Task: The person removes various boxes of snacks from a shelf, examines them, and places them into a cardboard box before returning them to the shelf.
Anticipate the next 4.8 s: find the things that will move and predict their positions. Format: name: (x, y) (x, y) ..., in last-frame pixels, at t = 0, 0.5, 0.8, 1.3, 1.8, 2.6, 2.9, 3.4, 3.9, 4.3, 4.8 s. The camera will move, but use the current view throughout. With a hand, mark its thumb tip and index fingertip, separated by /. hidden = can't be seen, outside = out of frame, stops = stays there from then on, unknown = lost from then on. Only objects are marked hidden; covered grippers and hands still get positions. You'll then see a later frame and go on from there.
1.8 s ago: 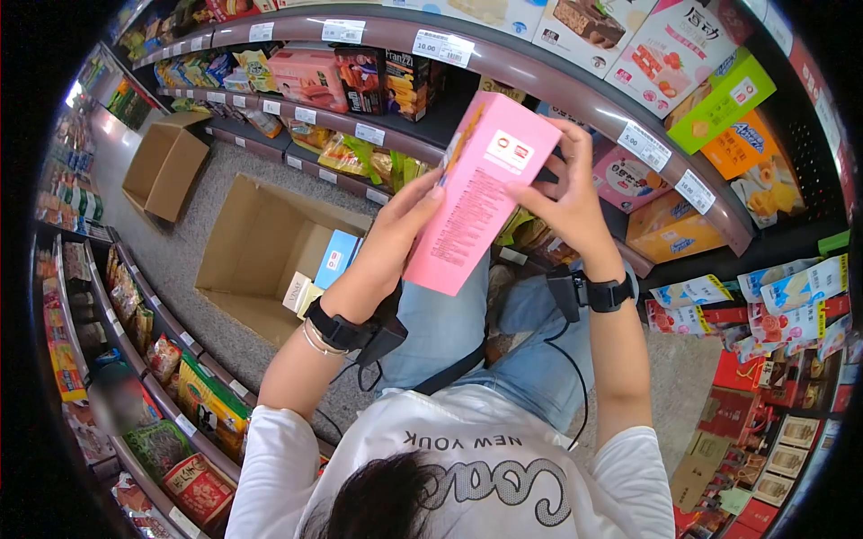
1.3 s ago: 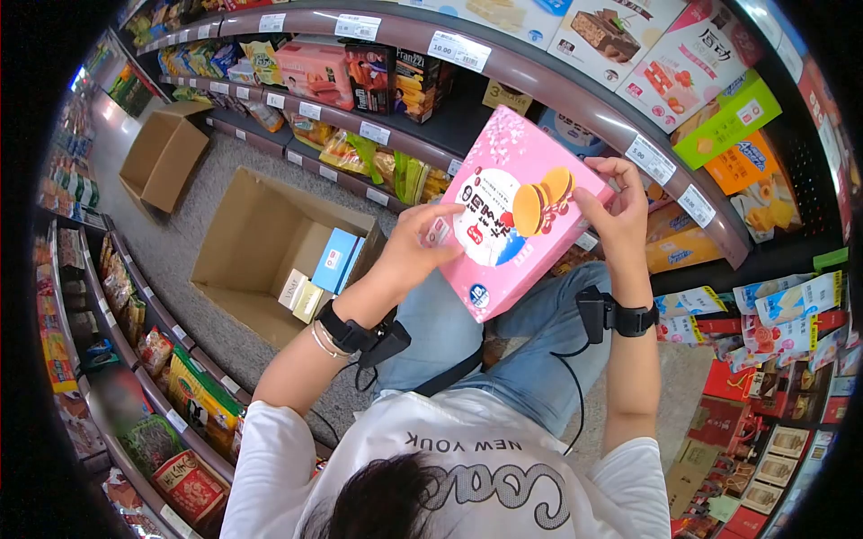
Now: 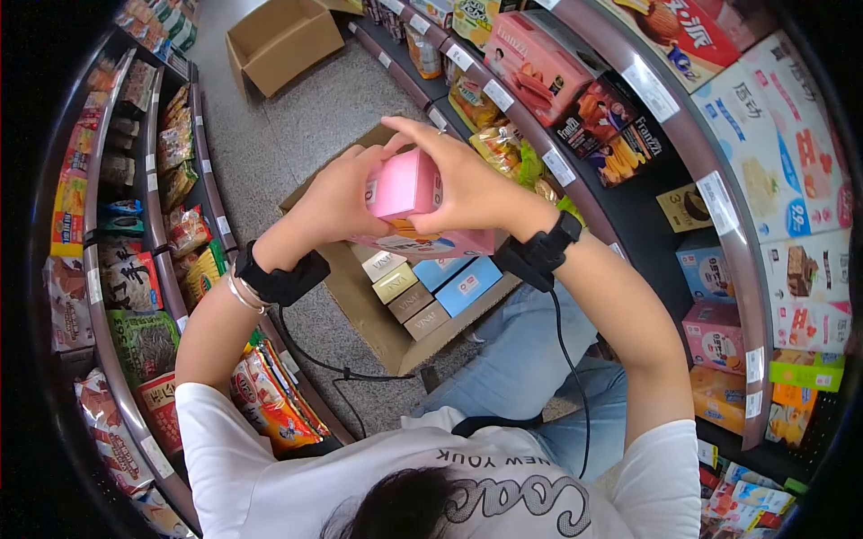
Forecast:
pink dorayaki snack box: (411, 199) (408, 187) (425, 205) (433, 213) (438, 220) (442, 216) (443, 218) (433, 229) (433, 229) (435, 227) (438, 243)
left hand: (388, 228)/(394, 160) (411, 205)/(391, 169) (437, 215)/(419, 186) (444, 228)/(434, 209) (437, 234)/(434, 216) (436, 241)/(425, 216) (435, 248)/(426, 217) (429, 241)/(419, 222) (423, 228)/(413, 221) (425, 226)/(412, 218) (459, 207)/(453, 206)
right hand: (416, 215)/(387, 119) (428, 189)/(412, 148) (439, 204)/(433, 183) (442, 209)/(438, 201) (452, 231)/(449, 228) (451, 236)/(448, 228) (453, 236)/(450, 228) (458, 235)/(453, 230) (458, 236)/(454, 232) (458, 235)/(454, 231) (474, 224)/(475, 218)

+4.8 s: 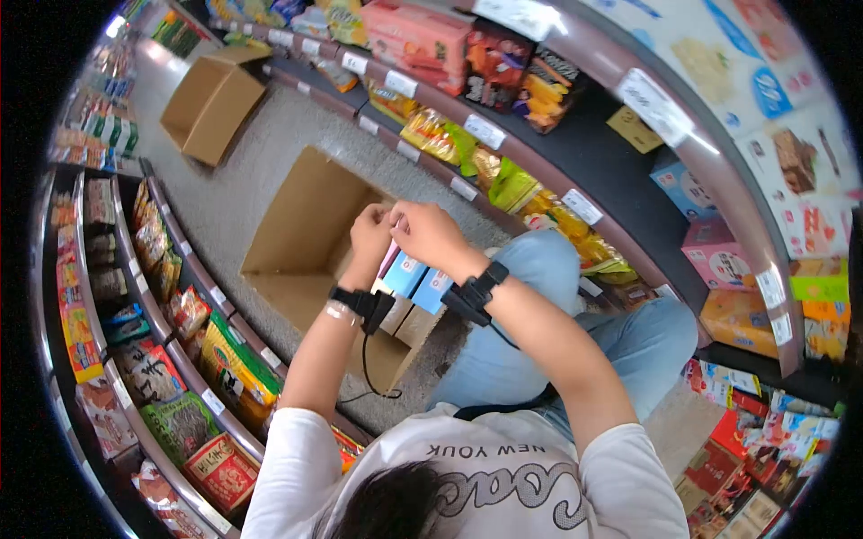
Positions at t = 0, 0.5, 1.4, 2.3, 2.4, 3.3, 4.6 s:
pink dorayaki snack box: (719, 256) (719, 256) (720, 281) (730, 286) (723, 281) (693, 309) (639, 260)
left hand: (392, 212)/(389, 212) (570, 288)/(569, 273) (734, 281)/(737, 260) (733, 296)/(751, 276) (723, 289)/(742, 263) (705, 352)/(728, 264) (595, 326)/(587, 257)
right hand: (397, 229)/(397, 223) (632, 283)/(635, 272) (745, 290)/(748, 286) (742, 309)/(764, 310) (735, 310)/(760, 309) (716, 376)/(750, 333) (639, 325)/(659, 284)

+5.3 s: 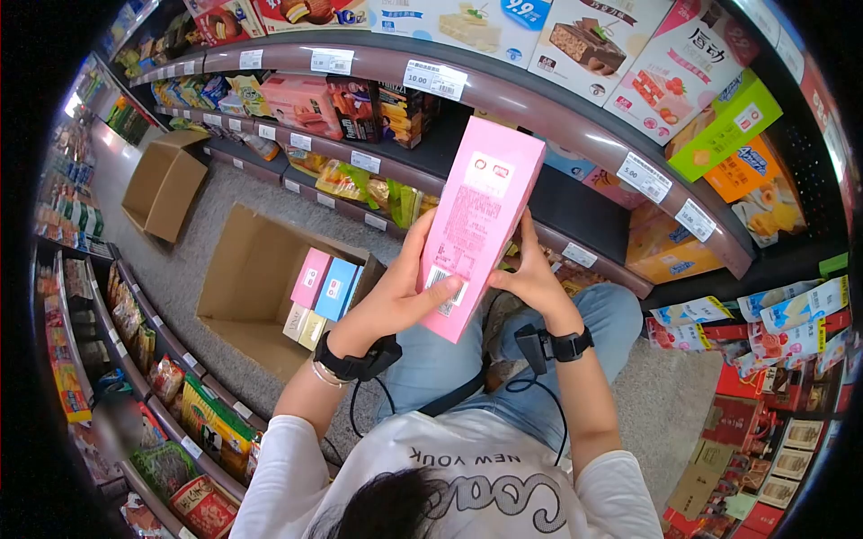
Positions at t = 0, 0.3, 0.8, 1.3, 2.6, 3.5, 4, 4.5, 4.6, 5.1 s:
pink dorayaki snack box: (479, 226) (469, 231) (478, 234) (479, 228) (245, 230) (254, 249) (279, 253) (288, 261) stops
left hand: (463, 283)/(442, 206) (466, 280)/(431, 201) (466, 261)/(441, 201) (465, 279)/(447, 220) (218, 298)/(192, 238) (255, 270)/(238, 252) (294, 267)/(277, 258) (290, 262)/(287, 260) (288, 262)/(287, 260) (280, 263)/(275, 262)
right hand: (483, 279)/(515, 198) (476, 290)/(502, 201) (487, 291)/(500, 231) (487, 300)/(504, 235) (276, 238)/(254, 163) (265, 242)/(248, 221) (275, 249)/(270, 238) (275, 241)/(269, 234) (277, 238)/(270, 233) (282, 233)/(277, 227)

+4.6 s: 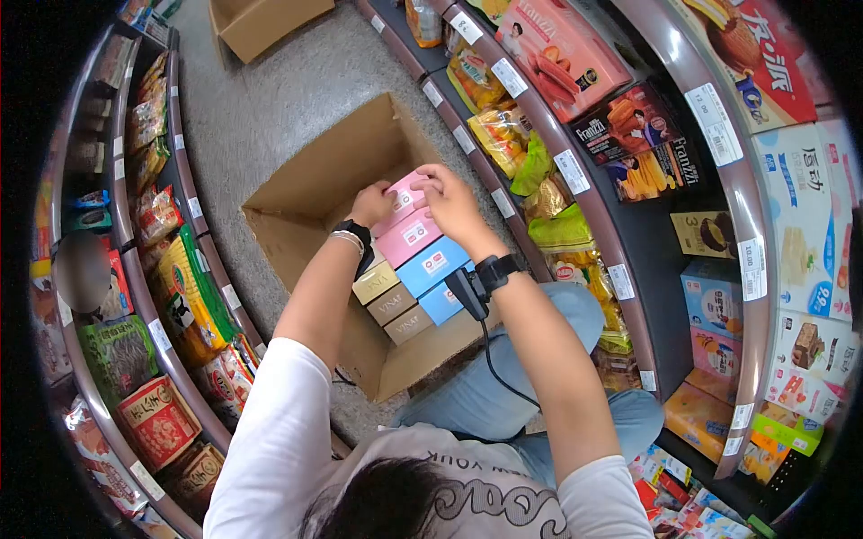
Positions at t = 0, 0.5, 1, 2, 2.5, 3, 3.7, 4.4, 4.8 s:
light blue dorayaki snack box: (712, 299) (712, 299) (712, 299) hidden hidden (690, 330) (670, 384) (645, 339) (641, 346)
left hand: (394, 193)/(389, 185) (383, 188)/(374, 178) (429, 214)/(430, 200) (726, 342)/(734, 324) (732, 324)/(739, 310) (710, 346)/(722, 330) (670, 436)/(718, 395) (669, 409)/(679, 338) (667, 424)/(666, 367)
right hand: (426, 188)/(417, 172) (444, 194)/(436, 175) (513, 261)/(518, 235) (725, 357)/(734, 351) (727, 354)/(736, 347) (709, 371)/(725, 366) (680, 457)/(723, 436) (659, 418)/(703, 383) (606, 419)/(700, 398)

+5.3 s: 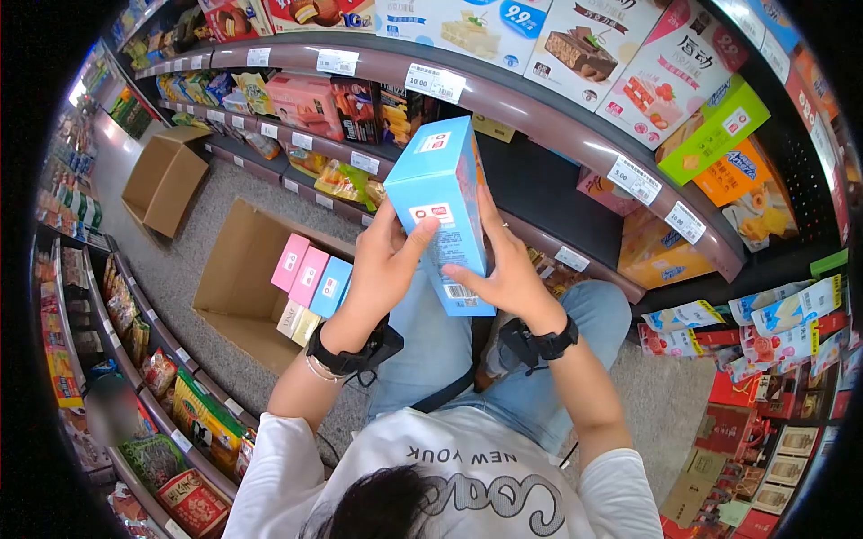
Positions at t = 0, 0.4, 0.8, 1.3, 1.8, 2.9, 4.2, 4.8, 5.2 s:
light blue dorayaki snack box: (442, 213) (453, 211) (454, 211) (453, 211) (457, 212) (466, 216) (388, 224) (200, 239) (213, 252)
left hand: (432, 220)/(422, 190) (432, 213)/(419, 175) (430, 215)/(415, 174) (429, 191)/(425, 176) (427, 203)/(427, 187) (442, 219)/(432, 190) (388, 281)/(346, 214) (195, 278)/(166, 237) (218, 288)/(197, 268)
right hand: (448, 271)/(483, 186) (472, 242)/(489, 183) (472, 251)/(482, 189) (468, 245)/(490, 178) (469, 248)/(490, 189) (475, 255)/(497, 197) (420, 280)/(432, 192) (231, 243)/(219, 179) (235, 245)/(216, 213)

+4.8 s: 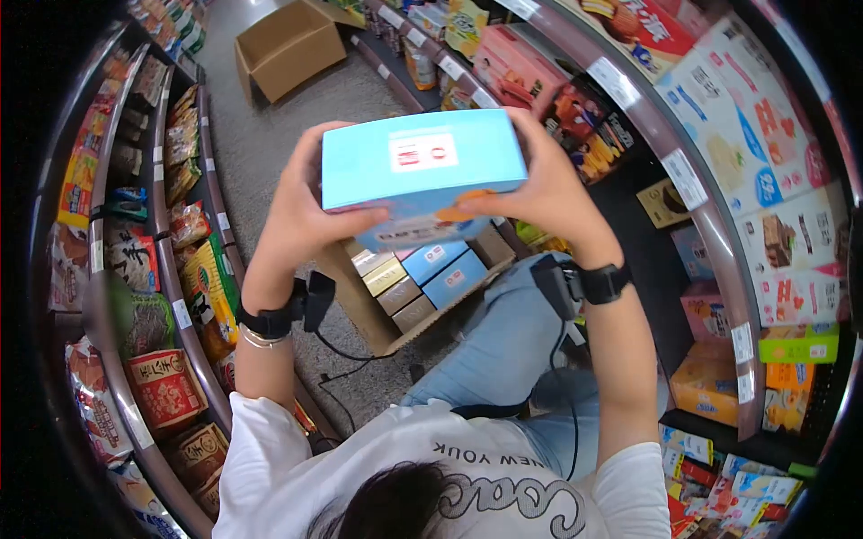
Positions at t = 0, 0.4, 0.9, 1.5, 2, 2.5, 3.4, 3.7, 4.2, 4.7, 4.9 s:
light blue dorayaki snack box: (422, 172) (362, 167) (376, 167) (394, 178) (394, 186) (391, 186) (402, 189) stops
left hand: (385, 214)/(357, 129) (340, 203)/(324, 166) (359, 196)/(344, 162) (384, 201)/(367, 178) (385, 205)/(371, 189) (369, 196)/(354, 189) (579, 261)/(580, 238) (653, 319)/(660, 297) (717, 325)/(717, 309) stops
right hand: (465, 206)/(485, 119) (389, 171)/(387, 124) (403, 165)/(398, 130) (408, 191)/(407, 172) (412, 207)/(413, 196) (415, 197)/(418, 186) (586, 269)/(587, 259) (669, 322)/(679, 312) unknown

